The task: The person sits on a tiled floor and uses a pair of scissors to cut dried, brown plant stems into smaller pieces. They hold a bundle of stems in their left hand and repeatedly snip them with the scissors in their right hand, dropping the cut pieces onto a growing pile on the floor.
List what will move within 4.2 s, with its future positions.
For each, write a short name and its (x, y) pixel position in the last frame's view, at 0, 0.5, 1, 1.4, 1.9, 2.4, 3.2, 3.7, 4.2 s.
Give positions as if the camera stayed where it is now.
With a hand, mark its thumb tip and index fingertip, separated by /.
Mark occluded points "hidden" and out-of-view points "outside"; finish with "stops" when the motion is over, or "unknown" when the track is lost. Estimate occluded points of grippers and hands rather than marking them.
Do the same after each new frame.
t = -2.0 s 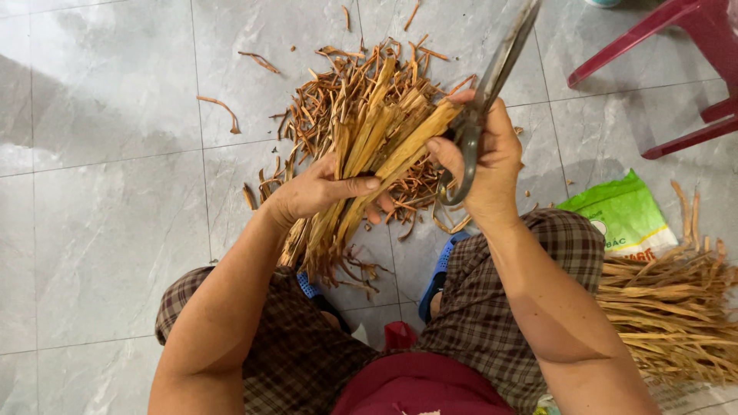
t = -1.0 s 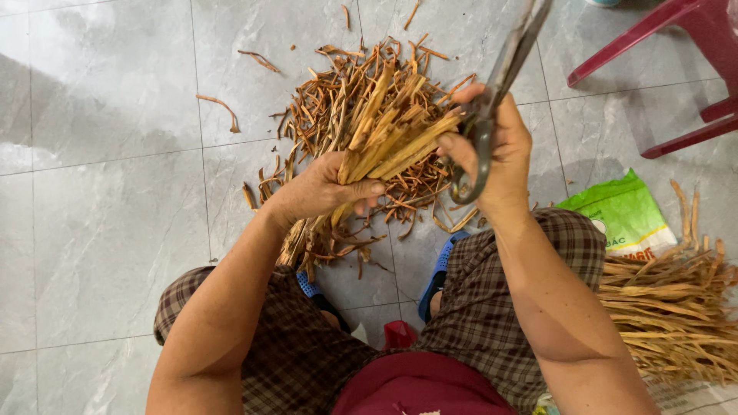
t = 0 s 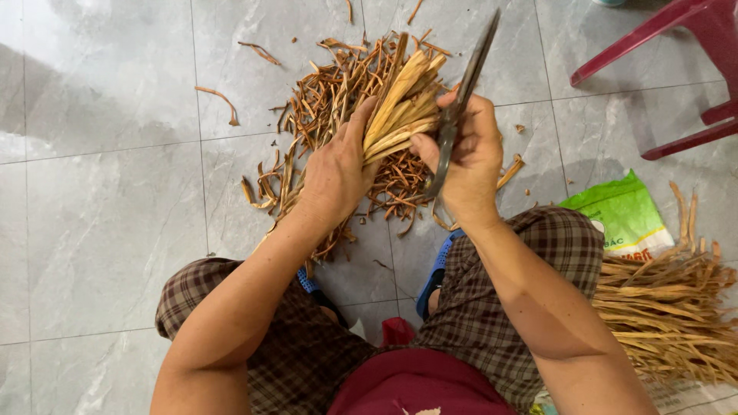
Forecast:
large metal scissors with dark handles: (454, 113) (470, 106) (443, 110) (478, 97) (471, 116) (506, 103) (425, 122) (591, 98) (600, 100)
thick bundle of dried stems: (363, 148) (365, 154) (369, 149) (368, 158) (355, 161) (349, 169) (378, 177) (457, 133) (502, 123)
left hand: (378, 160)/(367, 95) (392, 159)/(373, 96) (376, 168)/(377, 96) (385, 171)/(386, 98) (389, 168)/(382, 117) (382, 180)/(389, 145) (412, 198)/(415, 171) (389, 172)/(385, 147) (397, 147)/(433, 179)
right hand: (414, 137)/(442, 104) (430, 126)/(454, 98) (421, 128)/(453, 92) (447, 117)/(483, 83) (447, 143)/(453, 94) (471, 131)/(486, 81) (378, 192)/(407, 111) (527, 103)/(546, 79) (512, 111)/(529, 92)

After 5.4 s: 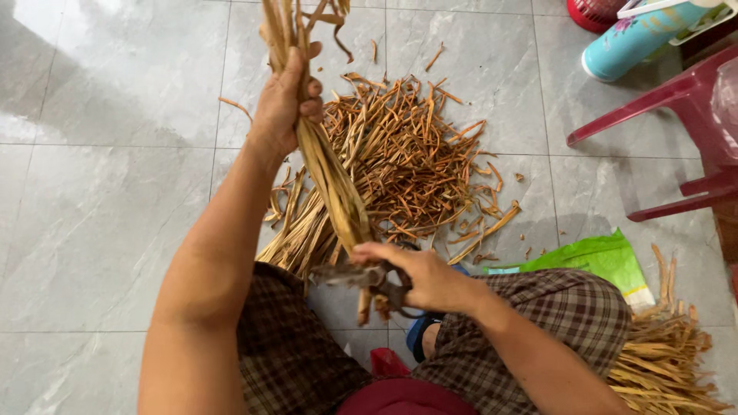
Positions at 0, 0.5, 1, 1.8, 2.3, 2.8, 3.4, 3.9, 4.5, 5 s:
large metal scissors with dark handles: (375, 279) (480, 183) (460, 177) (473, 169) (471, 168) (472, 167) (489, 161) (493, 165) (495, 175) (468, 183)
thick bundle of dried stems: (317, 150) (310, 133) (350, 148) (343, 145) (354, 147) (352, 150) (357, 153) (357, 164) (357, 163) (362, 168)
left hand: (292, 50)/(321, 52) (331, 76)/(335, 86) (385, 137)/(381, 143) (361, 108)/(373, 144) (376, 134)/(380, 154) (380, 140)/(364, 170) (379, 158)/(357, 185) (378, 174)/(363, 189) (374, 174)/(345, 183) (385, 182)/(351, 180)
right hand: (378, 295)/(352, 251) (457, 206)/(478, 158) (442, 210)/(457, 159) (450, 203)/(463, 155) (452, 202)/(467, 153) (449, 202)/(465, 157) (471, 191)/(473, 159) (481, 190)/(476, 159) (471, 203)/(473, 168) (449, 212)/(453, 181)

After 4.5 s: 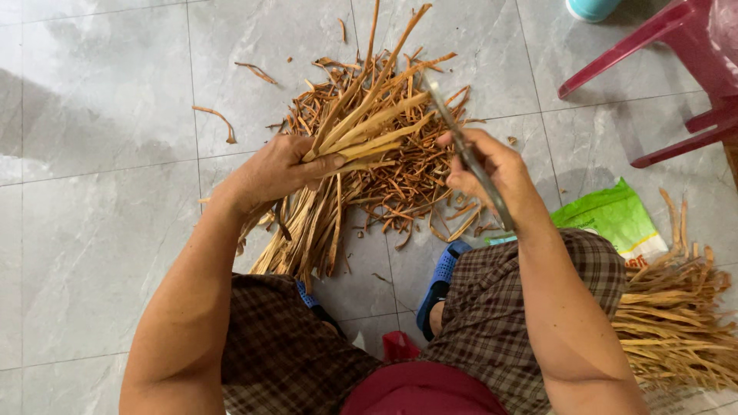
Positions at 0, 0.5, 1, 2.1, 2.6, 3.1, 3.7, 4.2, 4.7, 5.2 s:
large metal scissors with dark handles: (462, 148) (439, 159) (479, 127) (452, 138) (471, 128) (444, 163) (439, 185) (476, 134) (415, 162) (433, 142)
thick bundle of dried stems: (321, 156) (328, 161) (318, 149) (327, 169) (323, 170) (310, 159) (315, 169) (295, 144) (267, 130) (280, 137)
left hand: (339, 165)/(313, 178) (352, 171)/(320, 174) (336, 159)/(325, 157) (347, 189)/(334, 182) (344, 187)/(340, 182) (330, 165)/(321, 180) (339, 176)/(320, 192) (314, 141)/(318, 163) (273, 98)/(294, 101) (298, 113)/(308, 144)
right hand: (442, 181)/(440, 144) (424, 193)/(424, 160) (468, 139)/(461, 126) (439, 168)/(436, 138) (452, 151)/(451, 134) (432, 199)/(427, 157) (430, 217)/(423, 168) (452, 155)/(455, 128) (404, 187)/(399, 165) (425, 159)/(413, 150)

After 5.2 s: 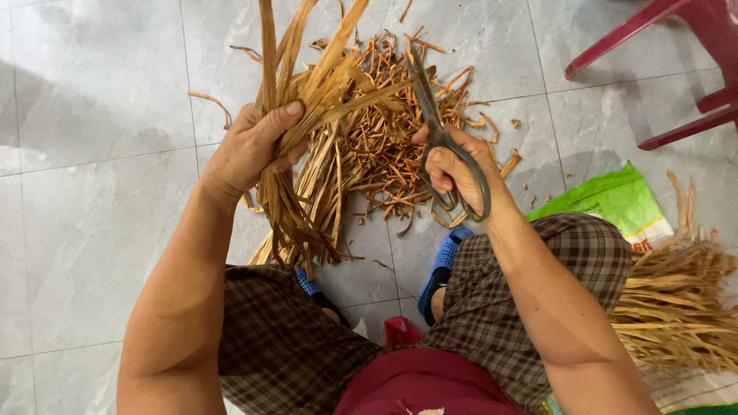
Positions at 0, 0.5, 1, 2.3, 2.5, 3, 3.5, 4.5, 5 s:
large metal scissors with dark handles: (437, 133) (446, 127) (407, 138) (412, 121) (402, 132) (375, 149) (378, 145) (487, 94) (504, 92)
thick bundle of dried stems: (280, 129) (264, 123) (281, 127) (290, 129) (275, 122) (283, 140) (293, 145) (249, 125) (248, 123)
left hand: (299, 104)/(309, 136) (273, 87)/(292, 104) (289, 90)/(302, 107) (301, 96)/(317, 108) (274, 81)/(303, 77) (275, 98)/(331, 118) (282, 121)/(327, 122) (233, 100)/(288, 116) (234, 100)/(283, 110)
right hand: (429, 150)/(417, 142) (444, 137)/(425, 137) (423, 145)/(386, 147) (422, 119)/(394, 130) (397, 133)/(383, 149) (391, 142)/(359, 157) (397, 140)/(363, 151) (466, 107)/(465, 91) (476, 101)/(486, 80)

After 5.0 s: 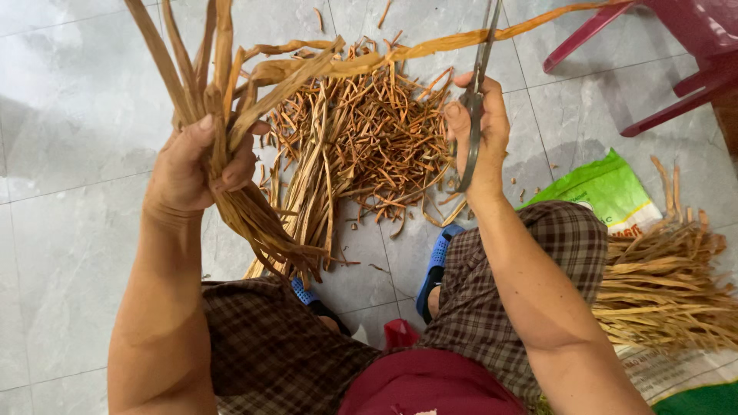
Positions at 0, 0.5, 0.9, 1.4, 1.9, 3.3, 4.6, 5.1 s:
large metal scissors with dark handles: (475, 92) (409, 121) (347, 155) (449, 113) (418, 141) outside (556, 311) (583, 320)
thick bundle of dried stems: (221, 138) (261, 126) (320, 135) (420, 129) (323, 106) (683, 317) (642, 267) (642, 267)
thinner bundle of dried stems: (309, 182) (309, 182) (309, 182) (309, 182) (309, 182) (309, 182) (309, 182) (249, 152)
left hand: (205, 117)/(257, 123) (222, 65)/(273, 79) (268, 69)/(309, 71) (419, 217)/(404, 153) (355, 133)/(353, 130) (313, 101)/(319, 90) (236, 136)/(233, 136) (302, 190)/(267, 180)
right hand: (448, 103)/(457, 82) (398, 143)/(404, 102) (318, 200)/(337, 146) (405, 113)/(410, 108) (388, 128)/(397, 122) outside (550, 273)/(545, 280) (554, 308)/(584, 322)

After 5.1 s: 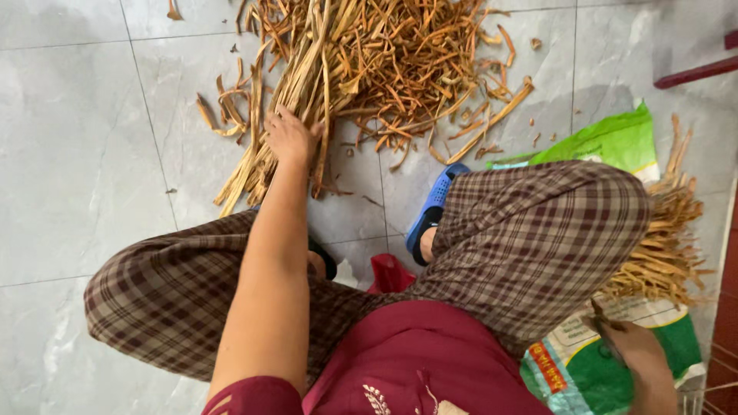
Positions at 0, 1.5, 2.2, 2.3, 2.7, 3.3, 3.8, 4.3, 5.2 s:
large metal scissors with dark handles: (605, 329) (689, 137) (456, 126) (446, 134) (433, 148) (495, 161) (696, 119) (659, 165) (729, 126)
thinner bundle of dried stems: (291, 104) (303, 108) (390, 135) (383, 146) (362, 130) (430, 167) (414, 165) (422, 169) (425, 176)
left hand: (321, 124)/(277, 103) (300, 111)/(299, 108) (383, 18)/(403, 37) (373, 33)/(386, 44) (296, 6)/(332, 30) (384, 181)/(431, 107) (459, 180)/(474, 155) (459, 187)/(467, 168) (456, 207)/(457, 184)
right hand: (582, 314)/(601, 326) (723, 170)/(643, 125) (412, 149)/(429, 116) (408, 166)/(423, 132) (389, 193)/(407, 142) (460, 216)/(439, 164) (611, 140)/(626, 101) (512, 170)/(609, 130) (631, 112)/(725, 90)

